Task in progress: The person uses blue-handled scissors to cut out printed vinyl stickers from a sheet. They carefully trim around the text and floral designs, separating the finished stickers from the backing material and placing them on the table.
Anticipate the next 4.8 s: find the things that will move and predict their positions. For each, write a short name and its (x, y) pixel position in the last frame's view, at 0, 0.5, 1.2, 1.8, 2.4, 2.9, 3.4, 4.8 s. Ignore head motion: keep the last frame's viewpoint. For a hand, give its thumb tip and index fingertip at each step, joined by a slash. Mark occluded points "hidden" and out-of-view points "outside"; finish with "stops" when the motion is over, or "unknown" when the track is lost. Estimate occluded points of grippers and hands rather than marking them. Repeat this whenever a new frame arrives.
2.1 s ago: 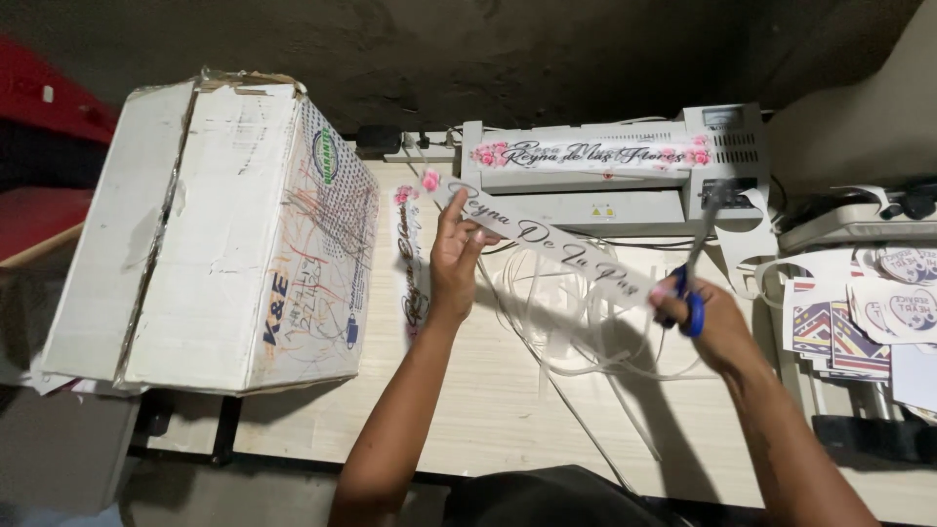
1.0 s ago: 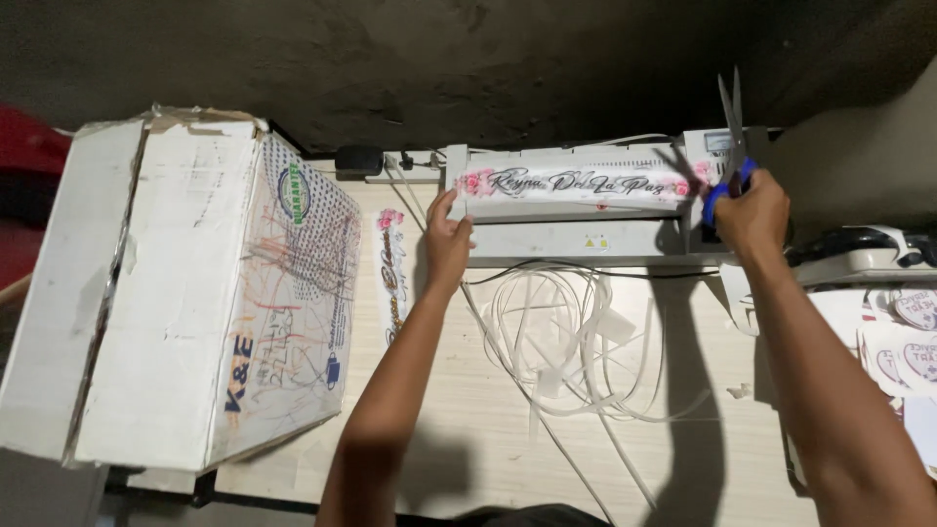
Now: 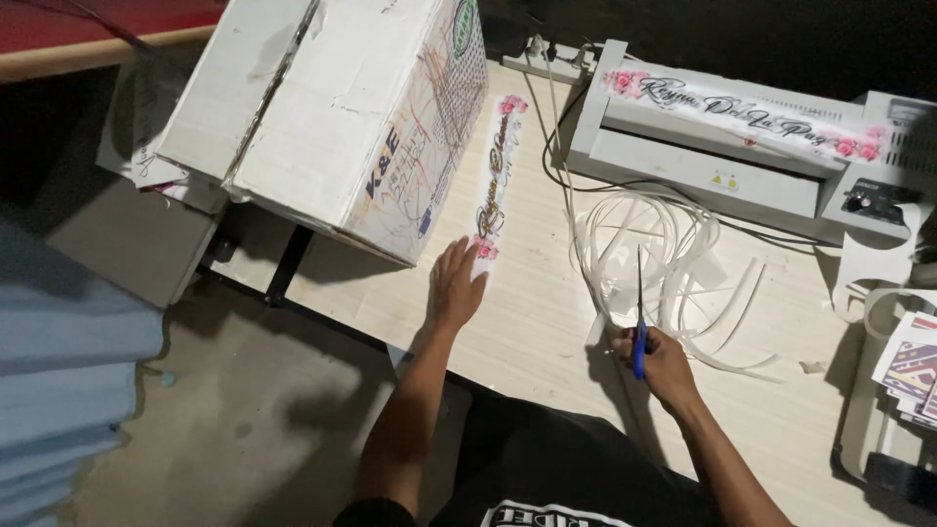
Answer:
blue-handled scissors: (640, 329) (637, 334) (619, 302) (680, 306) (711, 320) (663, 314) (678, 317) (847, 319)
gold "Reyna Elena" sticker strip: (498, 179) (501, 177) (551, 223) (591, 264) (587, 221) (597, 217) (615, 218) (649, 245)
left hand: (485, 275)/(475, 244) (488, 271)/(484, 248) (548, 287)/(544, 264) (592, 319)/(617, 328) (643, 233)/(640, 200) (670, 226)/(667, 191) (692, 229)/(694, 192) (571, 176)/(586, 165)
right hand: (616, 342)/(622, 343) (615, 348)/(620, 349) (586, 316)/(592, 310) (647, 319)/(643, 318) (680, 331)/(674, 324) (632, 332)/(634, 334) (648, 326)/(647, 336) (790, 324)/(792, 324)

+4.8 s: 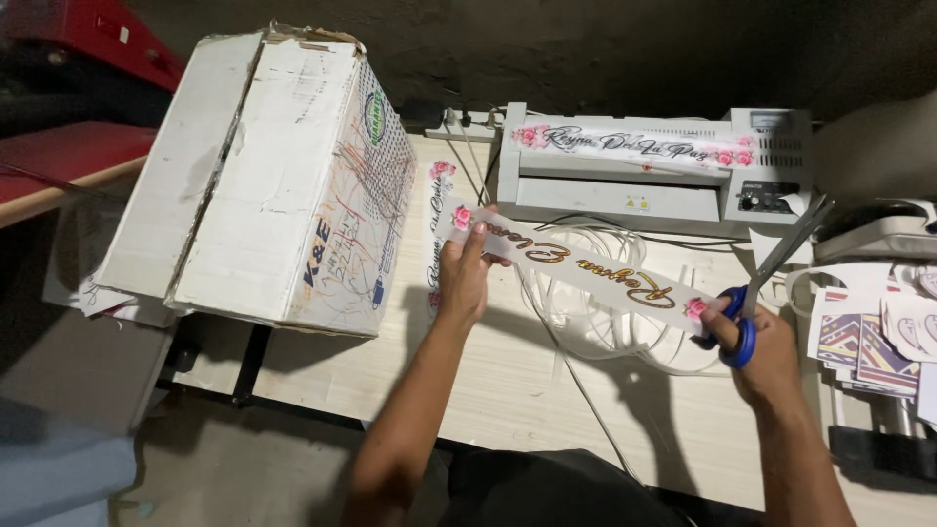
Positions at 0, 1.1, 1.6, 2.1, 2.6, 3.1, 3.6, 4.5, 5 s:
blue-handled scissors: (750, 297) (642, 336) (640, 337) (649, 338) (663, 334) (725, 255) (710, 284) (636, 315) (608, 338)
gold "Reyna Elena" sticker strip: (578, 265) (578, 249) (590, 250) (604, 254) (613, 270) (634, 275) (649, 268) (589, 240) (585, 231)
left hand: (481, 224)/(494, 210) (596, 257)/(593, 250) (611, 254)/(605, 259) (628, 261)/(616, 269) (631, 257)/(628, 271) (635, 284)/(641, 273) (628, 320)/(625, 286) (591, 277)/(593, 224) (586, 268)/(593, 214)
right hand: (706, 312)/(709, 312) (622, 373)/(635, 367) (618, 368)/(627, 365) (628, 363)/(637, 375) (634, 355)/(636, 356) (674, 274)/(673, 274) (668, 295)/(664, 289) (612, 334)/(607, 330) (583, 364)/(588, 369)

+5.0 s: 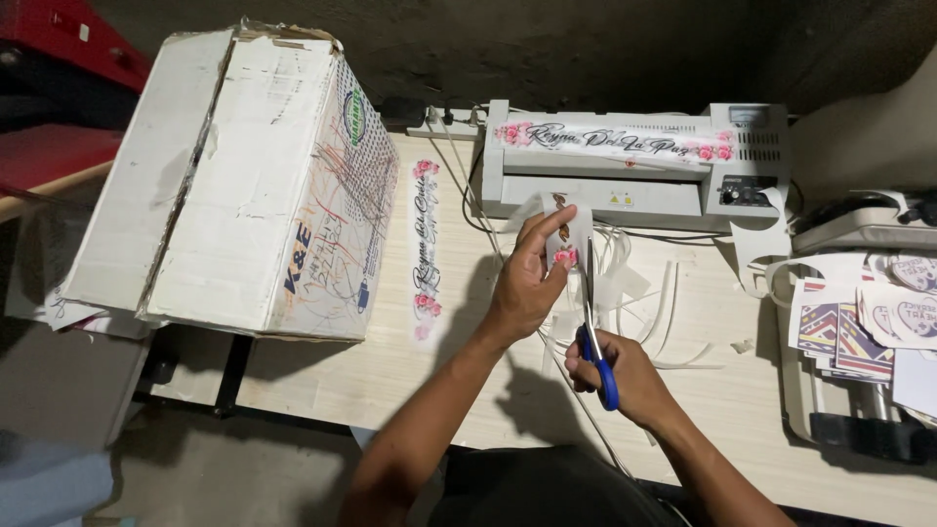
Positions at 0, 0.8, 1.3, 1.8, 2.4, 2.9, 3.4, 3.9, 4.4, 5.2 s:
blue-handled scissors: (591, 334) (597, 322) (599, 320) (601, 325) (609, 333) (615, 333) (605, 323) (611, 329) (614, 326) (615, 345)
gold "Reyna Elena" sticker strip: (565, 227) (572, 225) (575, 226) (577, 233) (586, 236) (591, 243) (584, 238) (587, 253) (595, 269) (588, 264)
left hand: (567, 265)/(572, 210) (580, 274)/(576, 212) (586, 286)/(585, 226) (575, 262)/(578, 216) (585, 281)/(587, 215) (590, 297)/(591, 232) (579, 250)/(589, 201) (582, 267)/(591, 204) (590, 290)/(600, 229) (582, 255)/(592, 191)
right hand: (567, 360)/(572, 365) (574, 347)/(577, 355) (577, 338)/(580, 347) (577, 343)/(584, 358) (579, 348)/(581, 353) (590, 337)/(581, 334) (580, 351)/(575, 343) (581, 342)/(574, 333) (588, 337)/(581, 331) (582, 345)/(578, 340)

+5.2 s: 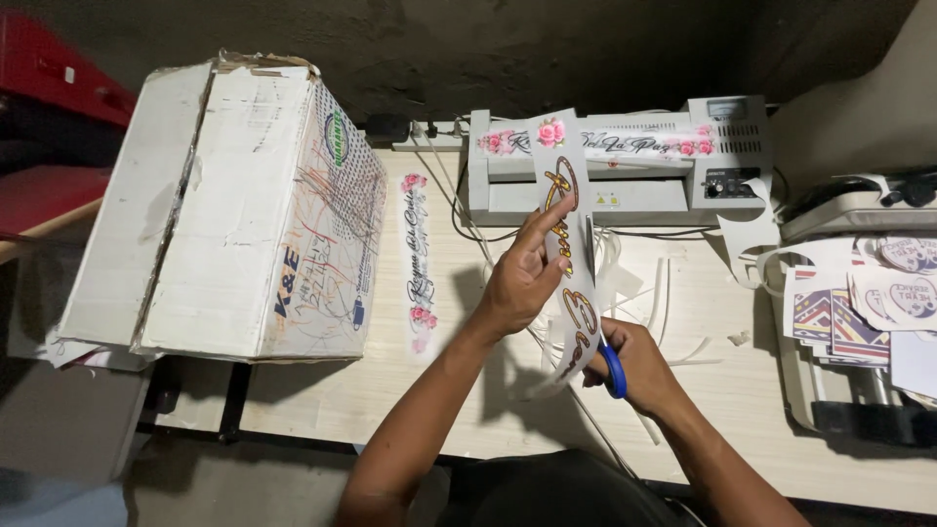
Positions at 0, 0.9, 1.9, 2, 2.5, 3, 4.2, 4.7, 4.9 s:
blue-handled scissors: (608, 348) (610, 345) (617, 318) (617, 318) (635, 287) (670, 287) (725, 135) (589, 309) (574, 323)
gold "Reyna Elena" sticker strip: (572, 271) (577, 301) (591, 317) (591, 317) (580, 295) (552, 251) (588, 140) stops
left hand: (565, 263)/(570, 199) (570, 271)/(569, 214) (577, 286)/(587, 228) (578, 287)/(588, 230) (569, 282)/(568, 220) (504, 239)/(481, 189) (484, 206)/(479, 182) (410, 331)/(408, 315) (394, 339)/(384, 319)
right hand: (575, 350)/(571, 345) (578, 348)/(571, 333) (588, 326)/(577, 315) (589, 325)/(580, 316) (607, 319)/(596, 312) (636, 315)/(639, 315) (708, 160)/(726, 149) (572, 330)/(578, 324) (560, 343)/(562, 332)

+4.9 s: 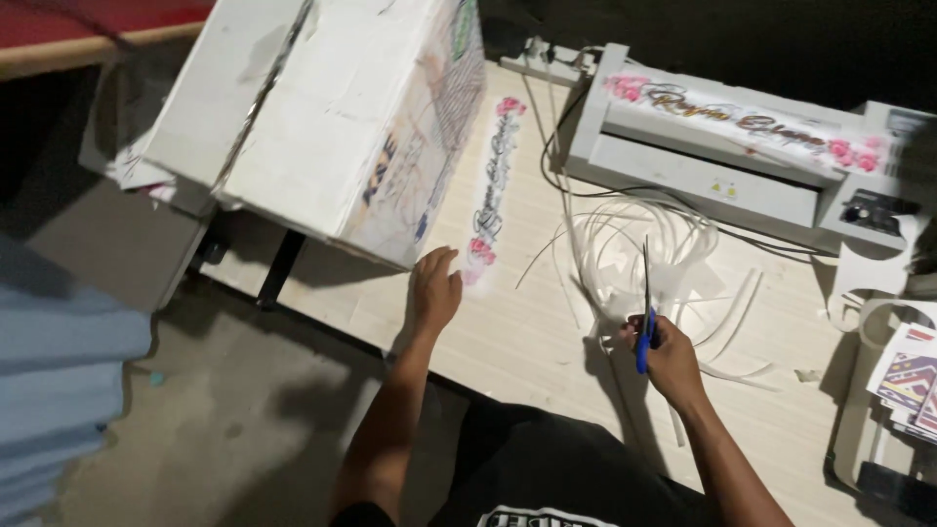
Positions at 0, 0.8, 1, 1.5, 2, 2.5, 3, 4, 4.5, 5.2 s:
blue-handled scissors: (647, 319) (624, 333) (622, 338) (612, 336) (587, 284) (666, 304) (761, 300) (673, 332) (682, 335) (746, 311)
"Reyna del Cielo" sticker strip: (495, 183) (495, 183) (495, 183) (494, 186) (543, 236) (592, 282) (613, 256) (616, 245) (622, 247) (644, 277)
left hand: (458, 274)/(455, 251) (481, 281)/(475, 255) (483, 280)/(476, 256) (471, 268)/(472, 250) (552, 305)/(547, 281) (580, 311)/(614, 316) (653, 273)/(649, 236) (672, 255)/(671, 220) (684, 264)/(685, 231) (671, 310)/(687, 303)
right hand: (626, 333)/(630, 324) (608, 348)/(610, 342) (603, 353)/(608, 347) (594, 354)/(598, 344) (559, 299)/(563, 298) (637, 332)/(638, 320) (723, 304)/(725, 299) (641, 352)/(641, 352) (648, 353)/(646, 359) (694, 323)/(692, 324)

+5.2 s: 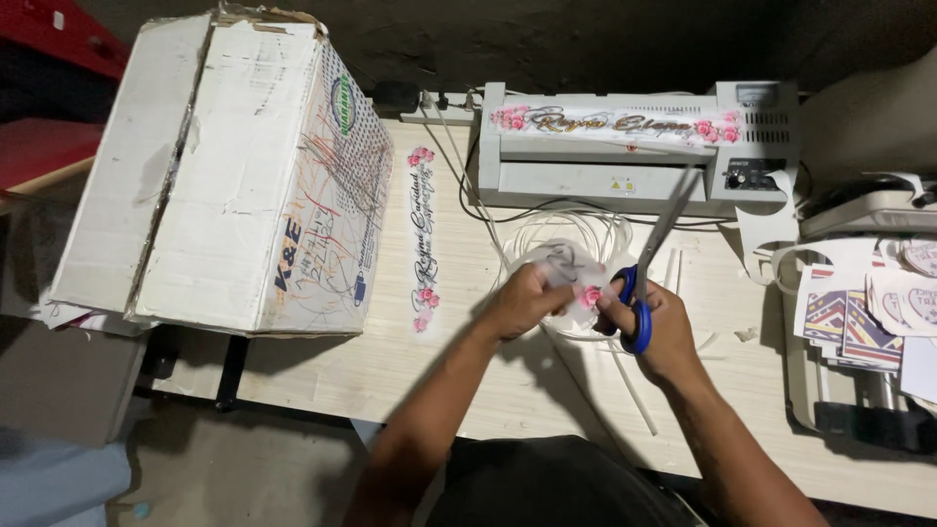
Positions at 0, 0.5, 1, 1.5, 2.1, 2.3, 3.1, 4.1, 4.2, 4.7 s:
blue-handled scissors: (640, 275) (578, 331) (577, 323) (579, 320) (588, 311) (582, 315) (598, 321) (606, 328) (612, 336) (612, 318)
"Reyna del Cielo" sticker strip: (559, 266) (527, 208) (537, 209) (537, 202) (552, 217) (549, 220) (562, 230) (574, 238) (577, 242) (580, 252)
left hand: (579, 293)/(594, 282) (538, 235)/(532, 198) (544, 237)/(542, 201) (550, 238)/(538, 189) (558, 250)/(516, 187) (547, 238)/(544, 187) (564, 275)/(564, 210) (565, 259)/(572, 191) (567, 264)/(575, 196) (571, 283)/(584, 216)
right hand: (599, 300)/(601, 300) (555, 357)/(559, 350) (556, 350)/(561, 357) (559, 347)/(564, 356) (563, 332)/(569, 343) (561, 338)/(566, 349) (566, 330)/(568, 334) (573, 339)/(567, 326) (573, 338)/(567, 318) (580, 329)/(571, 310)

